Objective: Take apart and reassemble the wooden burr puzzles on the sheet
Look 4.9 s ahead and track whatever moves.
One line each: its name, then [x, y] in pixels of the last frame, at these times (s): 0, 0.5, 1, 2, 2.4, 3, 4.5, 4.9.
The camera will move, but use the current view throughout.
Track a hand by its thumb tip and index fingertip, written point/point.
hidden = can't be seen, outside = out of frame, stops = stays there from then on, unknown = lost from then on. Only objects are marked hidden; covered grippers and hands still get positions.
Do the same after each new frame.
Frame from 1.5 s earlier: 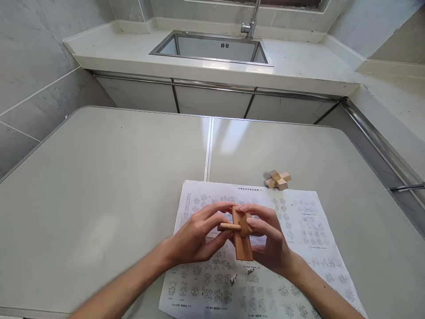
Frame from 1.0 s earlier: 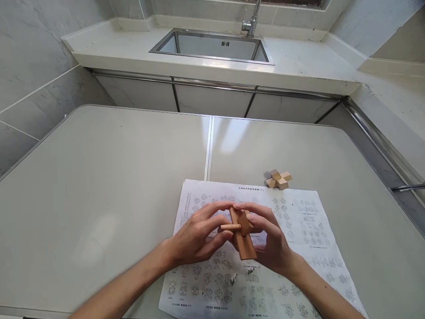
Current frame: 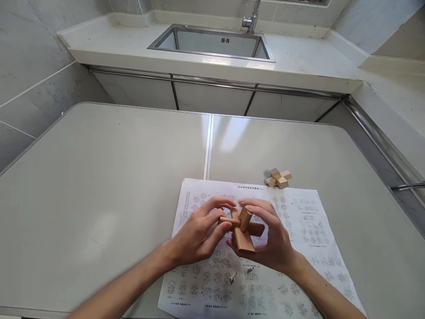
flat notched wooden piece marked 1: [242, 236] [242, 230] [242, 225] [242, 235] [242, 235] [235, 226] [232, 229] [232, 229]
flat slotted wooden piece marked 2: [245, 219] [240, 222] [249, 232] [248, 232] [248, 230] [238, 213] [236, 210] [235, 210]
flat notched wooden piece marked 3: [235, 222] [245, 225] [237, 230] [229, 232] [229, 230] [227, 214] stops
left hand: [228, 224]/[233, 232] [227, 214]/[222, 232] [229, 228]/[231, 226] [241, 261]/[243, 207] [242, 262]/[241, 207] [240, 254]/[229, 197] [238, 249]/[228, 199] [238, 249]/[227, 198]
right hand: [234, 233]/[248, 210] [230, 251]/[239, 204] [251, 251]/[233, 220] [254, 232]/[225, 224] [253, 227]/[224, 224] [245, 223]/[239, 227] [242, 223]/[235, 229] [240, 223]/[236, 231]

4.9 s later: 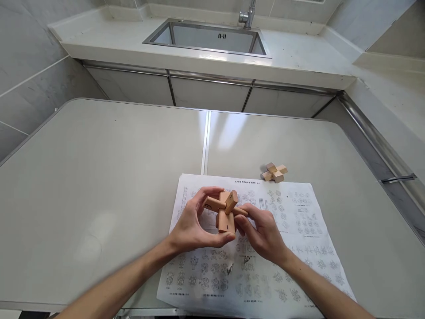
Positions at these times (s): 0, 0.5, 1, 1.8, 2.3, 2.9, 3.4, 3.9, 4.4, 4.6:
flat notched wooden piece marked 1: [226, 216] [227, 224] [227, 212] [197, 179] [198, 187] [191, 185] stops
flat slotted wooden piece marked 2: [231, 203] [235, 211] [229, 207] [238, 197] [239, 194] [237, 197] [234, 199] [228, 205] [227, 214] [231, 215]
flat notched wooden piece marked 3: [222, 206] [222, 211] [216, 210] [231, 198] [232, 194] [230, 196] [227, 199] [223, 204] [224, 211] [225, 211]
left hand: [234, 240]/[224, 192] [230, 254]/[232, 201] [234, 240]/[225, 187] [207, 189]/[189, 163] [200, 202]/[200, 171] [187, 200]/[201, 178] [213, 210]/[218, 197] [217, 208]/[220, 203] [217, 207]/[216, 205] [217, 205]/[216, 204]
right hand: [236, 215]/[232, 223] [236, 242]/[241, 237] [237, 220]/[226, 209] [247, 196]/[238, 201] [248, 192]/[241, 198] [246, 193]/[240, 201] [244, 195]/[238, 202] [240, 204]/[236, 210] [247, 216]/[222, 208] [247, 217]/[226, 205]

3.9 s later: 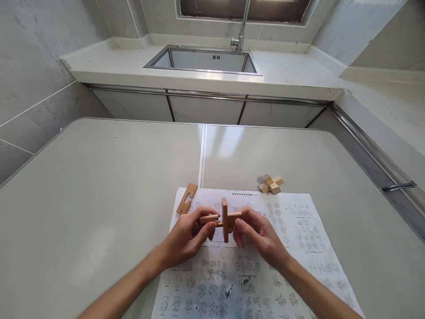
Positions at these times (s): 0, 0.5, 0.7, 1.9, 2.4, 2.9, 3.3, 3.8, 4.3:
flat slotted wooden piece marked 2: [225, 221] [224, 230] [228, 230] [247, 234] [247, 234] [246, 232] [249, 237] [254, 231] [242, 218]
flat notched wooden piece marked 3: [220, 220] [221, 228] [221, 228] [224, 229] [225, 230] [223, 227] [225, 232] [223, 224] [216, 212]
left hand: [214, 225]/[217, 219] [213, 225]/[213, 221] [213, 223]/[214, 221] [217, 227]/[217, 232] [217, 227]/[215, 235] [216, 225]/[213, 232] [219, 229]/[214, 237] [215, 222]/[212, 230] [215, 219]/[212, 215]
right hand: [237, 221]/[233, 226] [244, 233]/[220, 224] [244, 235]/[223, 222] [247, 228]/[240, 224] [248, 227]/[241, 223] [248, 224]/[245, 224] [249, 230]/[238, 229] [253, 220]/[246, 223] [241, 212]/[241, 196]

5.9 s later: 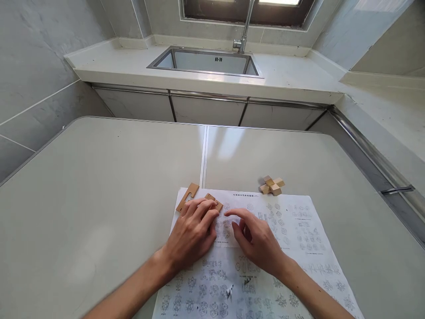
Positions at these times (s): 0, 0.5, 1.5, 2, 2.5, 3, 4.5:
flat slotted wooden piece marked 2: [214, 203] [206, 198] stops
flat notched wooden piece marked 3: [206, 202] [196, 189] [189, 198] stops
small pale notched wooden block: [272, 185] [272, 185] [264, 187] [239, 215] [236, 225] [234, 230] [229, 223]
small pale notched wooden block: [272, 185] [272, 185] [264, 187] [238, 213] [235, 222] [238, 223] [241, 205]
small pale notched wooden block: [272, 186] [272, 186] [264, 188] [236, 214] [232, 223] [229, 221] [241, 223]
left hand: [210, 220]/[221, 216] [202, 209]/[210, 205] [215, 230]/[223, 237] [225, 231]/[220, 209] [246, 241]/[238, 202] [248, 257]/[235, 205] [239, 239]/[230, 205]
right hand: [236, 225]/[227, 217] [240, 216]/[236, 216] [274, 192]/[274, 197] [254, 209]/[259, 224] [248, 221]/[238, 216] [235, 233]/[237, 232] [249, 212]/[242, 221]

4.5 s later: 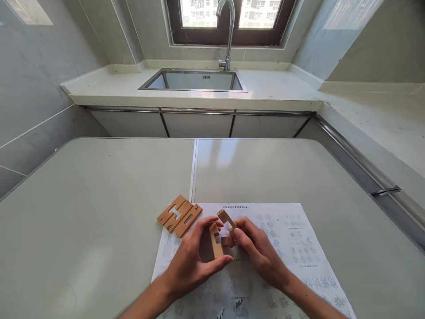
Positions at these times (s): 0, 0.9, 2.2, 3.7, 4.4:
small pale notched wooden block: [216, 242] [219, 250] [220, 251] [181, 224] [174, 220]
small pale notched wooden block: [227, 222] [227, 218] [233, 226] [189, 210] [185, 207]
small pale notched wooden block: [227, 241] [231, 245] [229, 248] [185, 217] [181, 214]
left hand: [229, 258]/[219, 221] [230, 272]/[226, 230] [224, 259]/[229, 235] [194, 214]/[188, 200] [219, 248]/[220, 254]
right hand: [236, 229]/[232, 238] [236, 225]/[232, 231] [239, 233]/[245, 238] [227, 242]/[230, 252] [229, 241]/[230, 251]

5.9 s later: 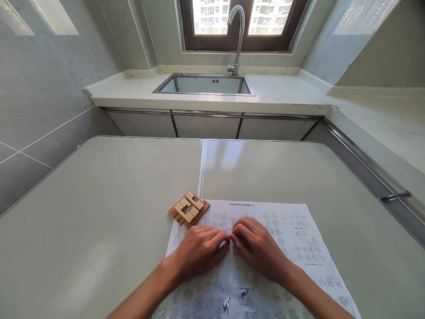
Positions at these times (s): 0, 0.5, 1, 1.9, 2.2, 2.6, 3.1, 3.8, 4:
left hand: [225, 240]/[223, 248] [225, 240]/[224, 247] [225, 239]/[224, 247] [202, 206]/[188, 191] [203, 208]/[190, 191] [204, 208]/[190, 193] stops

